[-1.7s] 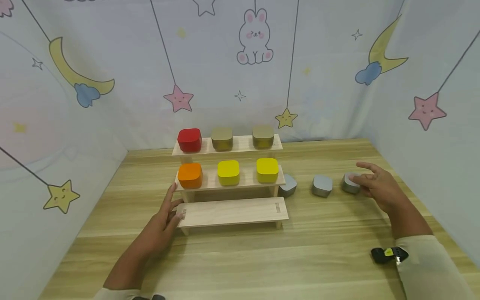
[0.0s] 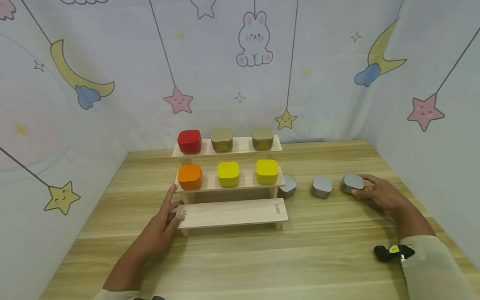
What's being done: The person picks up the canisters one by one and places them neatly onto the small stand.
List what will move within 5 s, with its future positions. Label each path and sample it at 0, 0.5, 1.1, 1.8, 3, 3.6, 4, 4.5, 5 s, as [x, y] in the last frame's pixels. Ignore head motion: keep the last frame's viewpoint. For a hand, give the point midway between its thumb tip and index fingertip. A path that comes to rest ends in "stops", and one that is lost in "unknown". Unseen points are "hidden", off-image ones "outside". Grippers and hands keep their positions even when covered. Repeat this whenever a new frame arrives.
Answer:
silver square canister: [353, 183] [352, 184] [353, 183] [352, 170] [322, 176] [306, 180] [285, 181] [257, 189] [230, 199]
right hand: [346, 182] [346, 182] [347, 180] [349, 168] [318, 174] [300, 179] [280, 181] [254, 189] [227, 199]

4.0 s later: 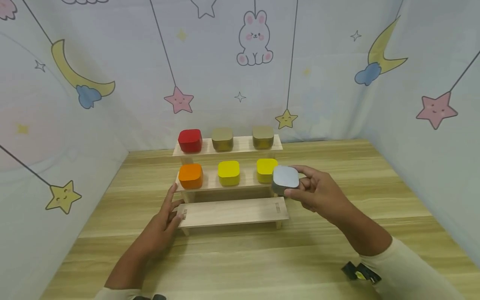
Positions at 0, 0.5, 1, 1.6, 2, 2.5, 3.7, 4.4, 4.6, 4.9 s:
silver square canister: [285, 180] [258, 187] [230, 198] [201, 207] [195, 209] stops
right hand: [280, 180] [255, 187] [227, 198] [199, 206] [193, 209] [192, 209] [194, 210] [211, 211] [218, 210] [234, 208]

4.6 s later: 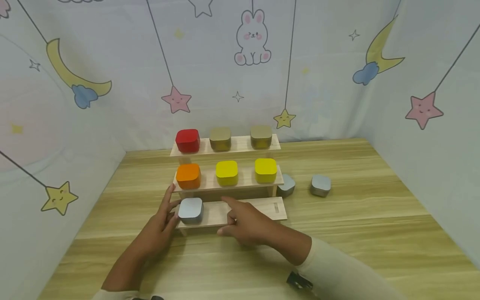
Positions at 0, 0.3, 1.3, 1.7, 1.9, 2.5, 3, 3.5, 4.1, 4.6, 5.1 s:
right hand: [216, 211] [232, 209] [276, 207] [287, 204] [296, 190] [317, 176] [320, 174] [315, 182] stops

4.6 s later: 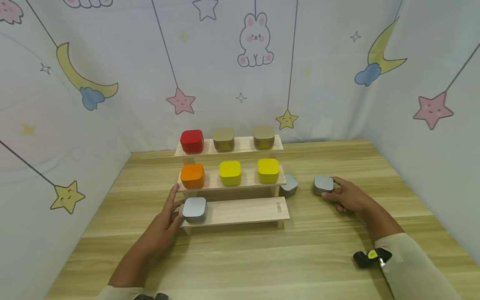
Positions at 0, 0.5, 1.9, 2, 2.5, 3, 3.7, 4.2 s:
silver square canister: [323, 185] [325, 183] [324, 170] [323, 169] [314, 173] [304, 173] [269, 179] [241, 193]
right hand: [318, 184] [319, 182] [318, 170] [316, 170] [307, 174] [296, 174] [264, 183] [236, 196]

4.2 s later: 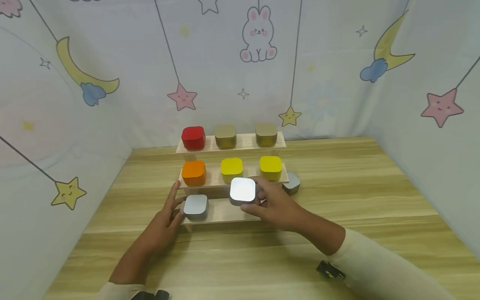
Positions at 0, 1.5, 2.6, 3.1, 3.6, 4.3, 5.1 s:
silver square canister: [243, 192] [231, 205] stops
right hand: [238, 195] [229, 208] [229, 211] [234, 207] [249, 208] [278, 208] [293, 187]

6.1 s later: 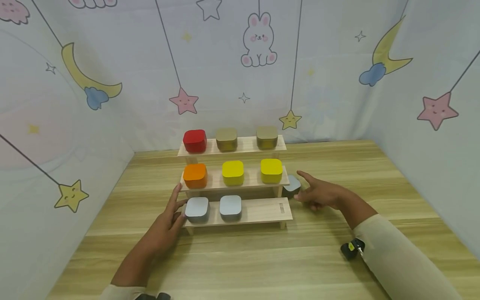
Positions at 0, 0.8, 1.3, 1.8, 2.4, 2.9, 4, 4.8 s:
silver square canister: [292, 186] [292, 186] [292, 186] [291, 186] [295, 186] [300, 185] [308, 193] [296, 201]
right hand: [291, 181] [284, 184] [283, 185] [284, 188] [288, 188] [293, 186] [303, 193] [290, 203]

